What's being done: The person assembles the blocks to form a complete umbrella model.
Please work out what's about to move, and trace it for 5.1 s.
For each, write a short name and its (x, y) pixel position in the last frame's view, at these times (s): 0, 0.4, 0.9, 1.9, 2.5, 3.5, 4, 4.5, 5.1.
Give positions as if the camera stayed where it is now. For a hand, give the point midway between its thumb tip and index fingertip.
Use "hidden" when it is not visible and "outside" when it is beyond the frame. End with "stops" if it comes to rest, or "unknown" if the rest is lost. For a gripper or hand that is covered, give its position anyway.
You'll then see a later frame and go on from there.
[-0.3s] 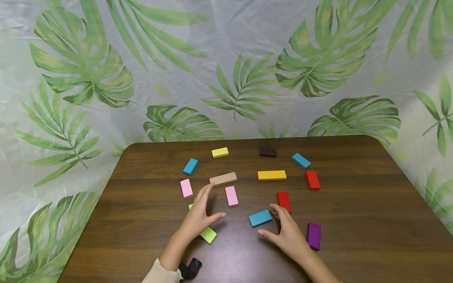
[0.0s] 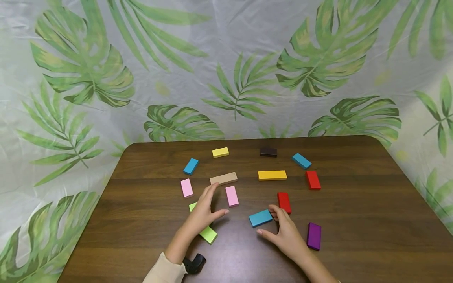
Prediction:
pink block: (232, 196) (232, 196) (232, 195) (239, 203) (242, 206) (246, 208) stops
teal blue block: (260, 218) (258, 219) (257, 219) (256, 227) (254, 233) stops
left hand: (227, 195) (230, 194) (233, 193) (240, 200) (243, 205) (247, 205) (249, 206) (250, 207) (249, 212)
right hand: (265, 216) (262, 217) (258, 216) (258, 224) (256, 229) stops

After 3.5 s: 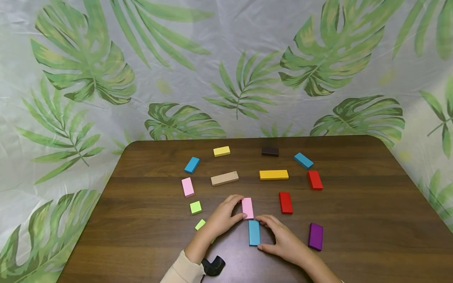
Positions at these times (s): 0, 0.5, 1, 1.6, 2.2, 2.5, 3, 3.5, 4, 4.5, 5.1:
left hand: (248, 205) (250, 206) (251, 207) (250, 212) (253, 218) stops

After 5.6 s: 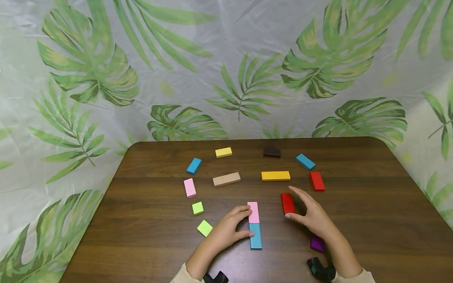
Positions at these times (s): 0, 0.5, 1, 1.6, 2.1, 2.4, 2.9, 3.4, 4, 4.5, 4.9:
red block: (287, 204) (287, 204) (288, 203) (283, 198) (273, 191) (265, 189) (254, 192) (253, 194) stops
right hand: (289, 200) (290, 202) (289, 201) (284, 196) (274, 190) (266, 188) (256, 189) stops

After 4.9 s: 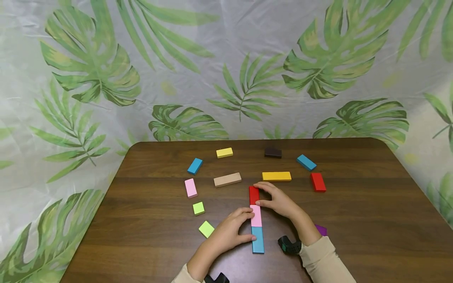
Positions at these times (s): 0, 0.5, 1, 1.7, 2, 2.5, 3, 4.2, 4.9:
right hand: (257, 193) (257, 192) (257, 193) (256, 193) (259, 188) (272, 177) (280, 173) (282, 177) (277, 176)

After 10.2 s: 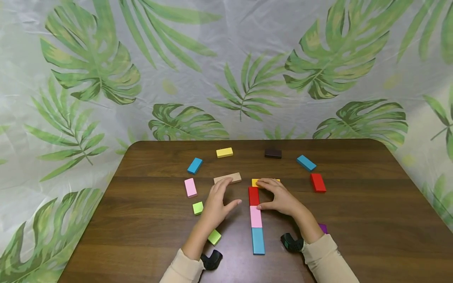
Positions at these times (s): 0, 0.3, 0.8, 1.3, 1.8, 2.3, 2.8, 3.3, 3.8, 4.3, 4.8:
long tan block: (227, 178) (227, 178) (227, 178) (228, 179) (233, 178) (237, 182) stops
left hand: (240, 189) (234, 182) (229, 180) (225, 180) (229, 179) (234, 181) (235, 182) (236, 182) (241, 185) (241, 185) (237, 182)

